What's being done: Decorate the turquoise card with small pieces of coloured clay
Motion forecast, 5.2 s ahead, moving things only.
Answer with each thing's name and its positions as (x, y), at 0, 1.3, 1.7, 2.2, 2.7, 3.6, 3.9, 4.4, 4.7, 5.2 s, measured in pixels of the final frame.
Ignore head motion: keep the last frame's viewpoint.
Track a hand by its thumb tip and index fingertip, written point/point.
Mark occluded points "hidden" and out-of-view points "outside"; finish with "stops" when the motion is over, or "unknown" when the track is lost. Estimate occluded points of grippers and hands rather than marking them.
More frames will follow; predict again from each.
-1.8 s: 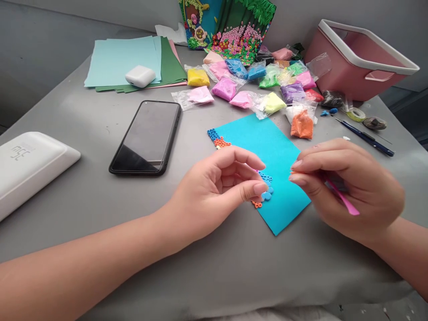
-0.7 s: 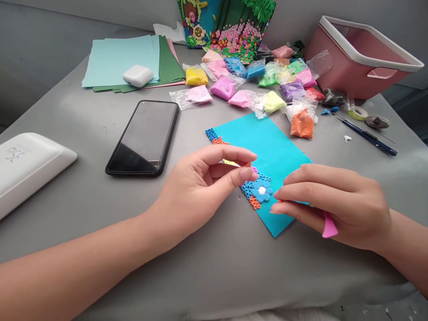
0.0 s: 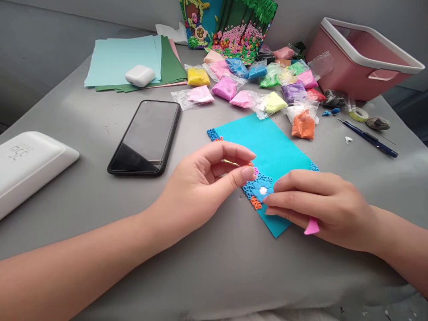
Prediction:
pink plastic sculpting tool: (312, 224) (305, 178) (332, 210) (311, 207) (353, 188) (331, 218) (328, 224) (334, 207) (337, 216) (330, 219)
small lump of orange clay: (249, 165) (259, 185) (252, 172) (256, 183) (257, 188) (270, 194) hidden hidden hidden hidden
left hand: (268, 173)/(255, 162) (265, 190)/(266, 182) (257, 177)/(256, 171) (255, 184)/(263, 186) (255, 190)/(265, 194) (272, 197)/(266, 178) (277, 209)/(269, 182) (270, 180)/(264, 169) (267, 178)/(263, 170) (269, 186)/(257, 174)
right hand: (277, 203)/(271, 209) (264, 202)/(272, 173) (365, 204)/(307, 219) (313, 198)/(296, 220) (375, 161)/(320, 181) (285, 194)/(271, 202) (276, 200)/(270, 210) (275, 204)/(294, 197) (283, 197)/(282, 201) (278, 197)/(274, 201)

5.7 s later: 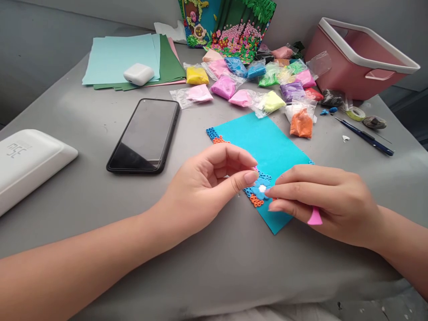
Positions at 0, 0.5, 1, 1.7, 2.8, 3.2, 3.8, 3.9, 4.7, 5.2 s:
pink plastic sculpting tool: (316, 214) (300, 212) (299, 211) (300, 199) (311, 205) (347, 193) (342, 241) (344, 241) (354, 214) (339, 228)
small lump of orange clay: hidden hidden hidden (253, 174) (251, 187) (251, 187) (257, 189) (259, 189) (269, 192) (270, 206)
left hand: (272, 176)/(255, 171) (270, 176)/(255, 171) (269, 175)/(254, 171) (258, 177)/(256, 175) (251, 189)/(260, 193) (253, 190)/(262, 194) (273, 210)/(268, 165) (273, 209)/(267, 166) (268, 194)/(265, 164) (269, 204)/(269, 169)
right hand: (275, 202)/(272, 202) (276, 200)/(260, 201) (279, 197)/(267, 208) (273, 198)/(273, 202) (310, 208)/(294, 215) unknown

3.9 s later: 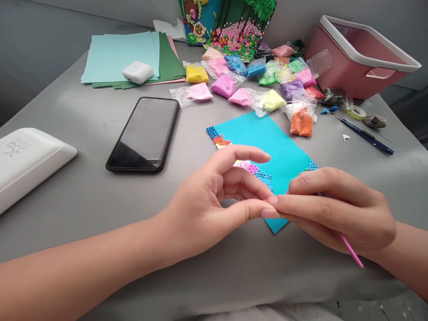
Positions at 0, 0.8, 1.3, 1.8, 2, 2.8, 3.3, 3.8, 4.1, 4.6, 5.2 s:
pink plastic sculpting tool: (344, 240) (354, 213) (339, 227) (338, 209) (329, 213) (301, 221) (302, 227) (282, 204) (323, 227) (311, 220) (355, 199)
small lump of orange clay: (259, 188) (269, 191) (271, 205) (258, 169) (256, 169) (251, 171) (252, 173) (251, 174) (253, 176) (257, 180) (262, 186)
left hand: (273, 208)/(268, 165) (268, 193)/(265, 163) (269, 202)/(269, 168) (260, 171)/(254, 159) (252, 171)/(255, 167) (246, 170)/(252, 167) (247, 172)/(251, 169) (249, 174)/(253, 171) (250, 176)/(256, 174) (250, 181)/(256, 180) (258, 186)/(264, 182)
right hand: (282, 199)/(273, 208) (306, 180)/(295, 184) (276, 199)/(273, 208) (281, 194)/(280, 200) (279, 192)/(271, 196) (265, 213)/(256, 204) (267, 233)/(256, 207) (377, 252)/(283, 221) (318, 255)/(286, 231) (295, 234)/(281, 225) (275, 218)/(264, 199)

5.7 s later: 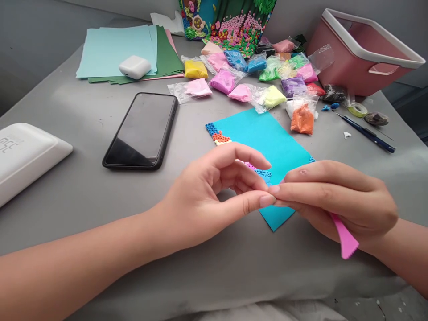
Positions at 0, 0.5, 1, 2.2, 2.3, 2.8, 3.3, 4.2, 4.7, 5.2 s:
pink plastic sculpting tool: (338, 223) (328, 206) (341, 211) (330, 211) (326, 211) (324, 214) (313, 210) (301, 227) (296, 217) (309, 221)
small lump of orange clay: hidden hidden hidden hidden hidden (218, 132) (216, 138) (210, 152) (216, 147) hidden
left hand: (272, 197)/(268, 173) (263, 177)/(257, 158) (267, 176)/(263, 158) (233, 130)/(240, 131) (226, 123)/(239, 130) (238, 151)/(233, 147) (232, 182)/(248, 154) (230, 177)/(243, 158) (230, 177)/(249, 143) (230, 189)/(263, 164)
right hand: (285, 190)/(272, 202) (276, 191)/(273, 183) (291, 185)/(287, 190) (280, 192)/(280, 193) (277, 194)/(279, 197) (277, 193)/(279, 196) (274, 192)/(275, 194) (277, 202)/(262, 209) (271, 203)/(266, 210) (274, 209)/(266, 206)

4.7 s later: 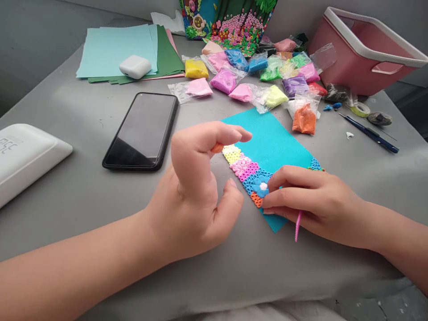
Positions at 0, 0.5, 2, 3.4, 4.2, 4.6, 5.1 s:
pink plastic sculpting tool: (299, 219) (312, 223) (331, 212) (362, 233) (356, 240) (357, 238) (361, 222)
left hand: (231, 178)/(252, 144) (231, 190)/(266, 165) (232, 197)/(267, 181) (261, 190)/(279, 191) (278, 196)/(273, 162) (275, 196)/(269, 169) (271, 183)/(278, 188)
right hand: (273, 204)/(268, 212) (276, 211)/(268, 207) (321, 214)/(293, 221) (283, 194)/(272, 198) (283, 197)/(275, 203) (284, 195)/(274, 198) (297, 182)/(286, 185)

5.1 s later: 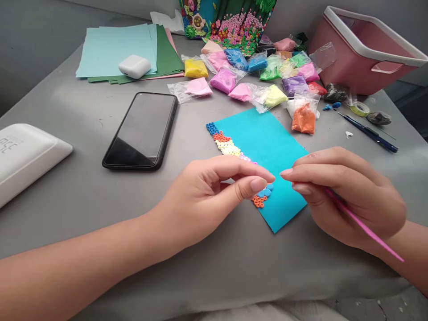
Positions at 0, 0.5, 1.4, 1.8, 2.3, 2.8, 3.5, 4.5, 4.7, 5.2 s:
pink plastic sculpting tool: (358, 220) (349, 226) (312, 214) (314, 220) (311, 223) (336, 200) (321, 201) (347, 225) (339, 242) (348, 244)
small lump of orange clay: hidden hidden hidden hidden hidden (240, 176) (244, 184) hidden hidden hidden
left hand: (270, 182)/(276, 187) (262, 164)/(263, 170) (256, 155)/(258, 171) (256, 153)/(258, 171) (253, 153)/(258, 171) (251, 180)/(250, 195) (247, 190)/(250, 206) (268, 188)/(271, 168) (275, 206)/(276, 170) (274, 211)/(270, 182)
right hand: (295, 181)/(284, 185) (288, 189)/(281, 196) (276, 200)/(261, 204) (275, 213)/(261, 205) (274, 215)/(260, 205) (319, 191)/(297, 212) (292, 194)/(286, 213) (273, 196)/(281, 205) (276, 203)/(264, 206) (278, 207)/(268, 209)

